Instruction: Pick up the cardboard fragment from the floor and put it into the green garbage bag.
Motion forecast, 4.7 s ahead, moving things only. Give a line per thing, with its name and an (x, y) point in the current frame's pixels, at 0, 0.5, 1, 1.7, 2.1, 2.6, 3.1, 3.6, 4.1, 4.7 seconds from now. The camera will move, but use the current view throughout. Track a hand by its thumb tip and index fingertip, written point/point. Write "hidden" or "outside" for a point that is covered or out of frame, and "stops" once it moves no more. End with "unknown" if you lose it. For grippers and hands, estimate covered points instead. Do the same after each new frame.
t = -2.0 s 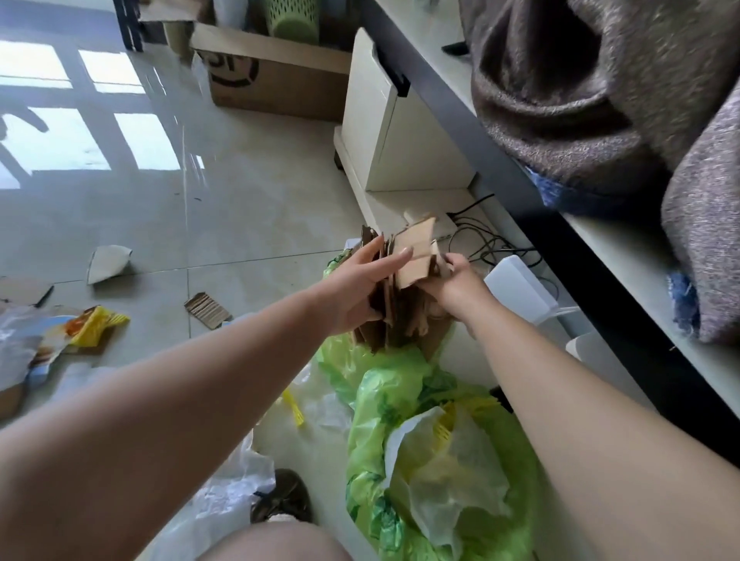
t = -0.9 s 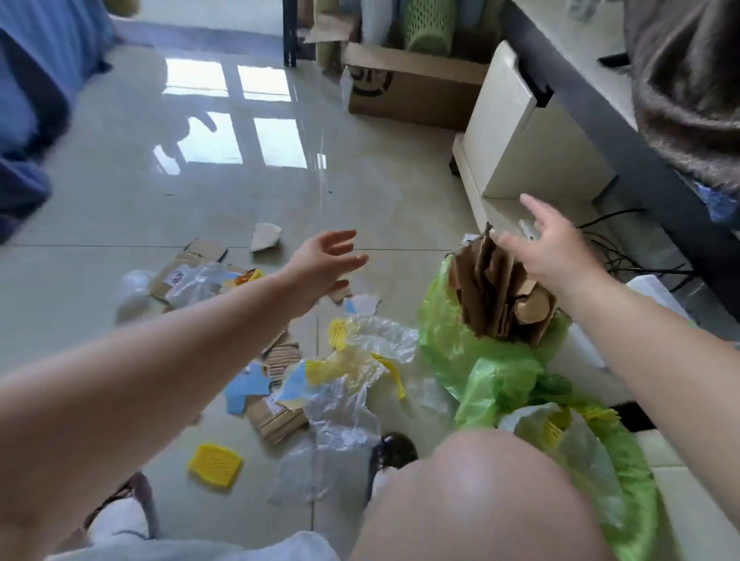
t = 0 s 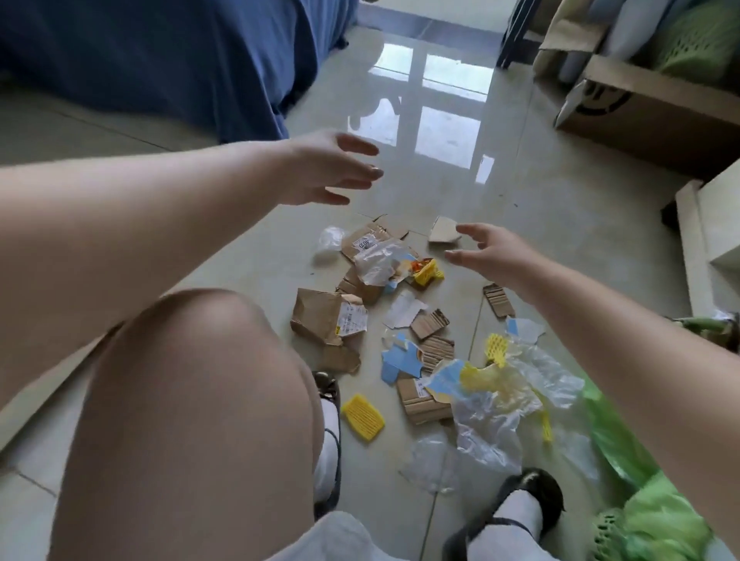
torn cardboard box with shipping label: (327, 322) (327, 322) (335, 321) (360, 289) (367, 296) (358, 303) (361, 334) (365, 304) (359, 254) (378, 224)
creased brown cardboard panel: (358, 287) (358, 287) (358, 287) hidden hidden hidden (350, 308) (362, 265) (366, 222) (378, 194)
small corrugated cardboard scrap: (429, 324) (429, 324) (422, 327) (410, 309) (400, 308) (430, 313) (429, 364) (446, 303) (441, 263) (443, 225)
ribbed cardboard scrap: (437, 352) (437, 352) (437, 352) (437, 352) (437, 352) (437, 352) (436, 336) (435, 319) (427, 268) (434, 241)
thin white paper scrap: (404, 309) (404, 309) (404, 309) (404, 309) (413, 302) (424, 293) (428, 344) (467, 284) (466, 245) (461, 211)
left hand: (383, 176)/(382, 154) (341, 281)/(338, 266) (330, 323)/(329, 286) (348, 297)/(347, 291) (362, 300)/(356, 295) (358, 301)/(353, 301) (354, 337)/(353, 329) (361, 304)/(361, 296) (357, 250)/(355, 248) (377, 227)/(373, 226)
right hand: (440, 253)/(453, 225) (420, 313)/(433, 295) (415, 323)/(424, 306) (402, 305)/(407, 304) (400, 310)/(404, 301) (424, 303)/(428, 306) (425, 356)/(434, 350) (445, 294)/(451, 297) (444, 253)/(449, 257) (443, 214)/(450, 225)

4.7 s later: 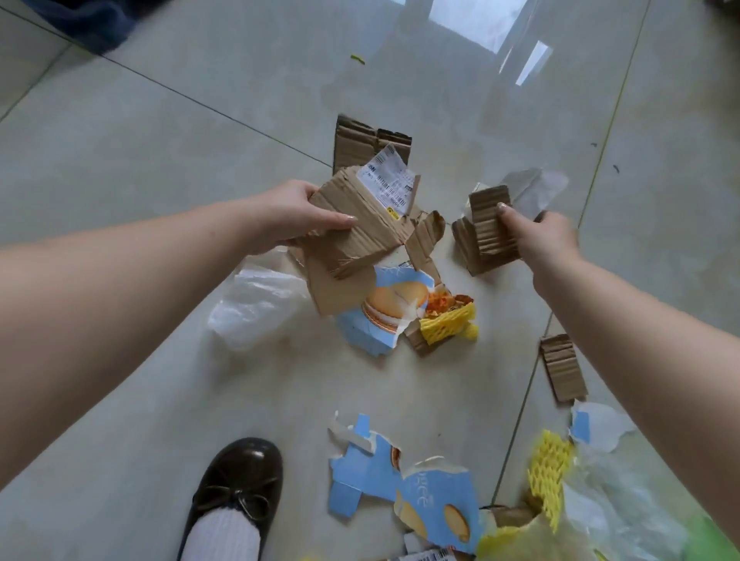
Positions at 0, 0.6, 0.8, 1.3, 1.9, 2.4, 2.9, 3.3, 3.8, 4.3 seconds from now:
torn cardboard box with shipping label: (361, 226) (367, 223) (371, 200) outside hidden hidden outside outside outside outside
cardboard piece with 4010 label: hidden (306, 249) (305, 236) outside hidden hidden hidden hidden hidden hidden
creased brown cardboard panel: (368, 141) (374, 151) (380, 111) hidden hidden hidden hidden hidden outside hidden
small corrugated cardboard scrap: (493, 222) (484, 248) (498, 252) outside hidden hidden hidden hidden hidden hidden
ribbed cardboard scrap: (468, 248) (465, 269) (476, 273) outside hidden hidden hidden hidden hidden hidden
thin white paper scrap: (532, 191) (512, 214) (535, 216) outside hidden hidden hidden outside outside hidden
left hand: (358, 223)/(351, 217) (370, 218)/(356, 208) (375, 200)/(360, 179) outside unknown
right hand: (498, 200)/(505, 219) (486, 230)/(502, 244) (500, 233)/(518, 229) outside unknown

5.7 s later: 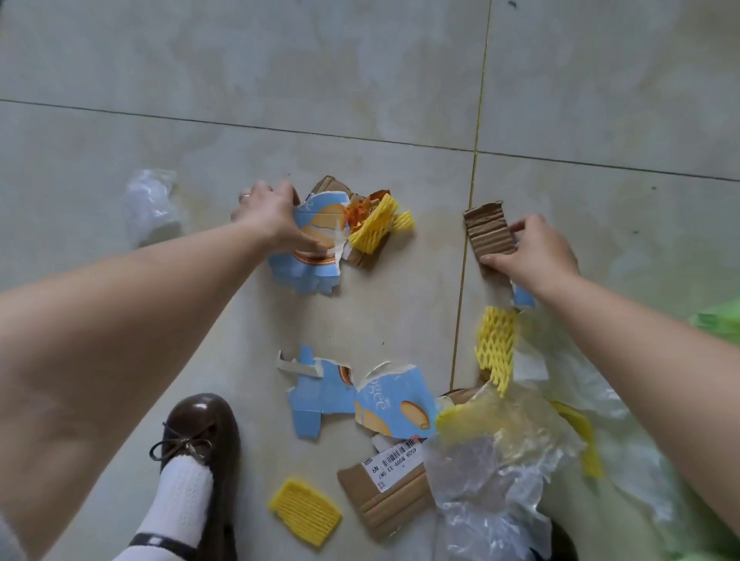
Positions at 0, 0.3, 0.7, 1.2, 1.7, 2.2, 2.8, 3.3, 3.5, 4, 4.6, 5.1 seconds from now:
blue carton piece with cake picture: (312, 241) (316, 242) (267, 281) (325, 415) (293, 402) (248, 489) (263, 464) outside hidden hidden hidden hidden
rectangular brown cardboard scrap: (347, 220) (354, 206) (312, 235) (369, 343) (342, 319) (303, 396) (307, 371) (349, 217) hidden hidden hidden outside
short corrugated cardboard strip: (490, 232) (475, 251) (432, 305) (400, 385) (392, 354) (374, 405) (353, 461) (574, 313) hidden hidden hidden hidden
flattened blue carton piece: (358, 396) (358, 396) (358, 396) (358, 396) (400, 409) (402, 536) (392, 514) (507, 461) hidden hidden hidden outside
folded cardboard with barcode label: (388, 486) (388, 486) (388, 486) (388, 486) (388, 486) (370, 488) (367, 484) (726, 443) hidden hidden hidden hidden
left hand: (331, 247)/(291, 203) (322, 241)/(302, 230) (267, 267)/(259, 263) (323, 408)/(315, 382) (295, 385)/(288, 366) (253, 474)/(265, 448) (274, 447)/(278, 412) (326, 422)/(307, 352) unknown
right hand: (481, 254)/(510, 234) (475, 266)/(487, 266) (437, 327)/(452, 332) (402, 409)/(422, 407) (389, 393)/(404, 378) (389, 533)/(389, 506) (375, 498)/(373, 464) (604, 479)/outside unknown

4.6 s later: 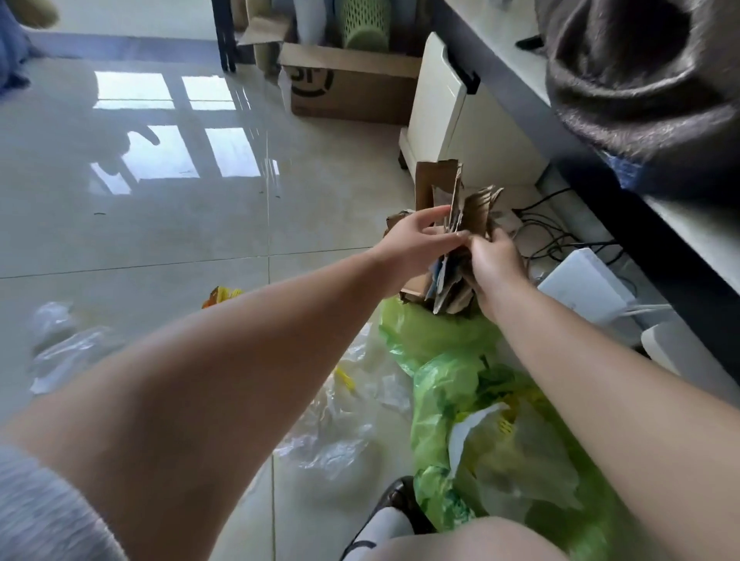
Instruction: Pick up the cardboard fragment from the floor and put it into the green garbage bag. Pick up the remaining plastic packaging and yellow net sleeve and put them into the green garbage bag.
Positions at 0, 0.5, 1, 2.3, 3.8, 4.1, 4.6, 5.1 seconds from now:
rectangular brown cardboard scrap: (453, 214) (445, 230) hidden hidden hidden hidden hidden hidden
folded cardboard with barcode label: (480, 214) (469, 232) (445, 261) hidden hidden hidden hidden hidden
long yellow foam netting: (343, 378) (343, 378) (343, 378) (279, 363) (260, 328) (180, 293) (94, 324) (125, 347)
large clear plastic packaging: (335, 422) (335, 422) (335, 422) (321, 379) (313, 336) (248, 292) (158, 307) (192, 333)
crumpled translucent plastic bag: (72, 359) (72, 359) (72, 359) (72, 359) (72, 359) (72, 359) (72, 359) (107, 337)
left hand: (468, 234)/(447, 209) (446, 261)/(440, 216) (278, 335)/(266, 314) (250, 363)/(260, 359) (254, 324)/(261, 316) (172, 289)/(180, 281) (66, 338)/(75, 329) (87, 363)/(101, 350)
right hand: (462, 233)/(457, 223) (457, 244)/(453, 231) (349, 315)/(357, 285) (343, 424)/(333, 382) (323, 339)/(328, 328) (261, 297)/(263, 298) (174, 289)/(179, 297) (196, 321)/(201, 320)

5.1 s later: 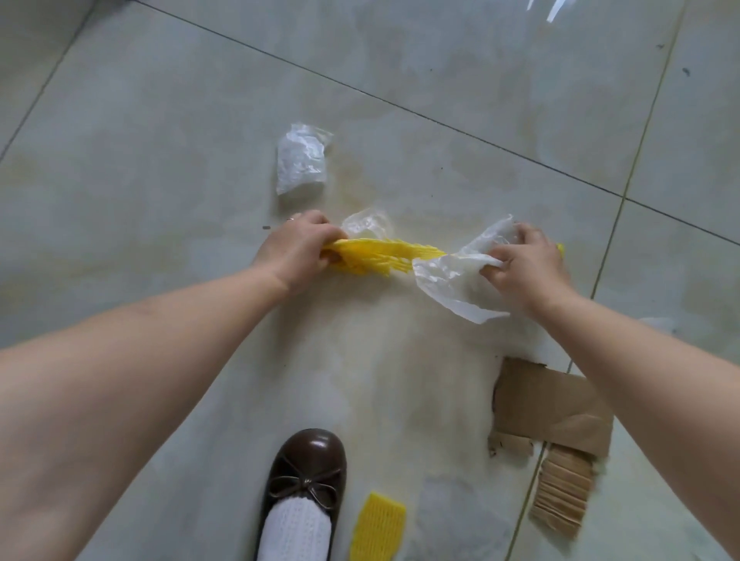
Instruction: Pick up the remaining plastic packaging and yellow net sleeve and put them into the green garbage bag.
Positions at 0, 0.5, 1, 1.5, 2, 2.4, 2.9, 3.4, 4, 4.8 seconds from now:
long yellow foam netting: (379, 254) (362, 199) (519, 223) hidden hidden outside outside outside stops
large clear plastic packaging: (462, 275) (431, 246) (605, 298) hidden hidden outside outside outside stops
crumpled translucent plastic bag: (364, 228) (316, 232) (458, 259) hidden hidden hidden hidden hidden hidden hidden
small wad of white plastic: (302, 157) (326, 153) (509, 183) hidden hidden hidden hidden hidden hidden hidden
clear plastic film piece: (457, 520) (457, 520) (457, 520) (457, 520) (457, 520) (457, 520) (457, 520) (457, 520) (457, 520) (474, 535)
small clear plastic scrap: outside outside outside outside outside outside outside outside outside (686, 559)
left hand: (331, 254)/(347, 238) (333, 211)/(310, 165) (479, 234)/(467, 205) unknown
right hand: (479, 262)/(479, 258) (458, 225)/(451, 225) (665, 284)/(650, 285) unknown

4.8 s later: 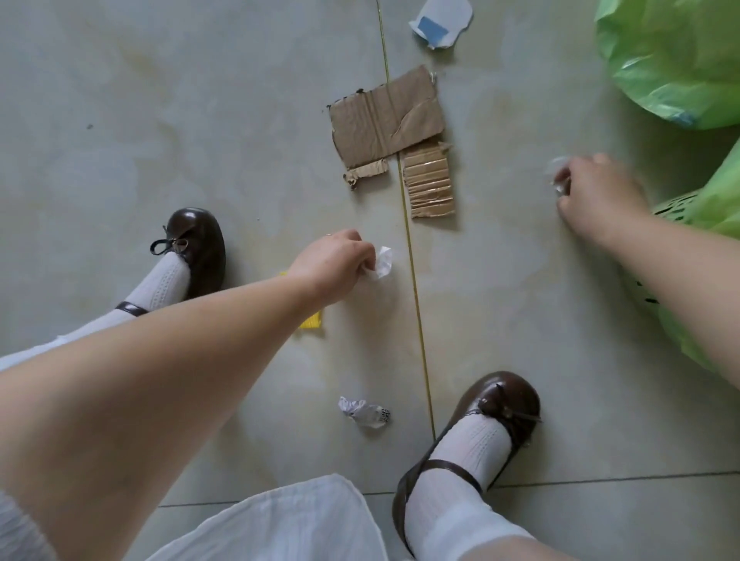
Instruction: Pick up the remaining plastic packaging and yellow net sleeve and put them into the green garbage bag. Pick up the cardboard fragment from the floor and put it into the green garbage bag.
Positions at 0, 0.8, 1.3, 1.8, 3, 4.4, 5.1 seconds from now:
small yellow net sleeve: (310, 318) (301, 290) (315, 288) (540, 204) outside hidden hidden
clear plastic film piece: (379, 263) (311, 319) (306, 276) (515, 217) hidden hidden hidden
crumpled silvery wrapper: (364, 412) (358, 418) (382, 380) (736, 273) hidden hidden hidden
flat creased cardboard fragment: (385, 118) (385, 118) (385, 118) (385, 118) (385, 118) (390, 121) (355, 23)
long corrugated cardboard strip: (428, 180) (428, 180) (428, 180) hidden hidden (419, 177) (441, 31)
white and blue carton scrap: (442, 21) (442, 21) (442, 21) (442, 21) (442, 21) (442, 21) outside
left hand: (360, 264)/(369, 263) (298, 334)/(314, 288) (289, 288)/(300, 272) (511, 223)/(526, 191) outside (373, 133)/(377, 66) (336, 17)/(340, 3)
right hand: (565, 187)/(560, 176) (374, 439)/(345, 437) (382, 407)/(388, 395) (721, 348)/(704, 312) outside (413, 143)/(453, 98) (450, 36)/(454, 23)

